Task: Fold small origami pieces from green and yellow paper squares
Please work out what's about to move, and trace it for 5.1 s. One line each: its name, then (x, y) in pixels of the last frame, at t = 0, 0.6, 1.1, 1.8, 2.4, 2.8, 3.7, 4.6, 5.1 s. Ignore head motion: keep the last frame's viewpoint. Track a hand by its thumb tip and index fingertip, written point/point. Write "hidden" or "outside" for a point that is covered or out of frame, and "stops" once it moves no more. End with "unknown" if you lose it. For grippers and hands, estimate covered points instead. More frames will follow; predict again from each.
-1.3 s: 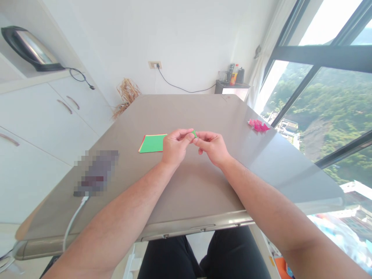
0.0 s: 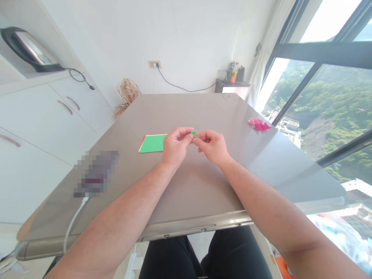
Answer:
left hand: (194, 135)/(192, 130) (196, 139)/(194, 138) (196, 142)/(193, 142) (193, 140)/(196, 134) (195, 140)/(198, 132) (196, 140)/(198, 132) (196, 138)/(194, 132) (196, 134)/(194, 135) (197, 134)/(194, 137)

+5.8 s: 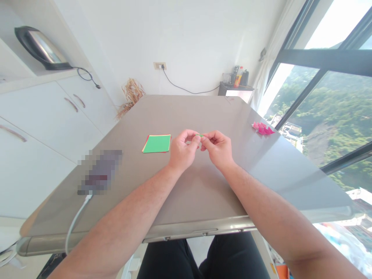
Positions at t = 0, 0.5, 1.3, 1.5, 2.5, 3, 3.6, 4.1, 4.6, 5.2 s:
left hand: (200, 136)/(199, 138) (199, 136)/(198, 140) (196, 139)/(197, 141) (196, 140)/(198, 142) (199, 140)/(201, 144) (200, 143)/(204, 148) (199, 142)/(202, 145) (199, 144)/(198, 149) (199, 140)/(198, 146) (203, 139)/(200, 145)
right hand: (200, 137)/(202, 140) (200, 138)/(202, 141) (204, 141)/(205, 145) (204, 142)/(204, 144) (206, 141)/(205, 144) (209, 142)/(207, 148) (206, 142)/(204, 145) (205, 144)/(205, 146) (205, 143)/(201, 141) (203, 143)/(203, 141)

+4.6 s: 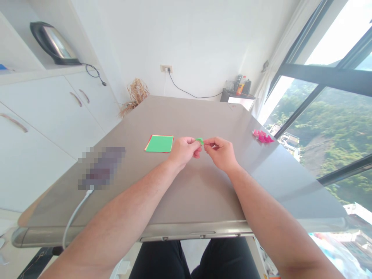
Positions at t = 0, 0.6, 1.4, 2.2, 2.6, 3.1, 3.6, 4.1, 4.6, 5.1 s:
left hand: (202, 143)/(200, 149) (206, 142)/(202, 148) (210, 144)/(207, 147) (207, 146)/(206, 147) (207, 147)/(205, 147) (205, 146)/(206, 147) (204, 145)/(205, 148) (209, 145)/(205, 148) (204, 149)/(208, 143) (204, 144)/(204, 141)

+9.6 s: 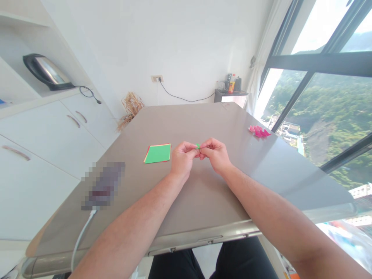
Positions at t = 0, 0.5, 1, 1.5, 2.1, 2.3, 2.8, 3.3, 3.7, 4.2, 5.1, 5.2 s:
small folded green paper: (198, 147) (199, 148) (199, 146) (199, 146) (199, 147) (198, 147) (198, 149) (198, 148) (198, 151) (199, 155) (197, 149) (196, 147)
left hand: (200, 150)/(195, 148) (199, 149)/(197, 146) (200, 147)/(197, 143) (197, 148)/(198, 145) (198, 149)/(198, 147) (199, 147)/(197, 146) (197, 150)/(197, 149) (197, 146)/(197, 147) (198, 147)/(197, 149) (199, 152)/(198, 151) (193, 143)/(191, 145) (192, 142)/(189, 144)

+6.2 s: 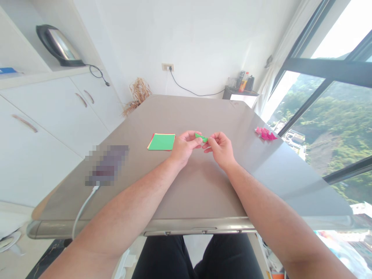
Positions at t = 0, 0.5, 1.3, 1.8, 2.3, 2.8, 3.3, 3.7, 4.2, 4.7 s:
right hand: (207, 138)/(211, 140) (201, 142)/(204, 141) (204, 141)/(205, 146) (206, 144)/(206, 147) (203, 143)/(204, 147) (204, 143)/(204, 147) (203, 143)/(202, 141) (204, 144)/(202, 144) (205, 144)/(204, 147) (205, 144)/(205, 148)

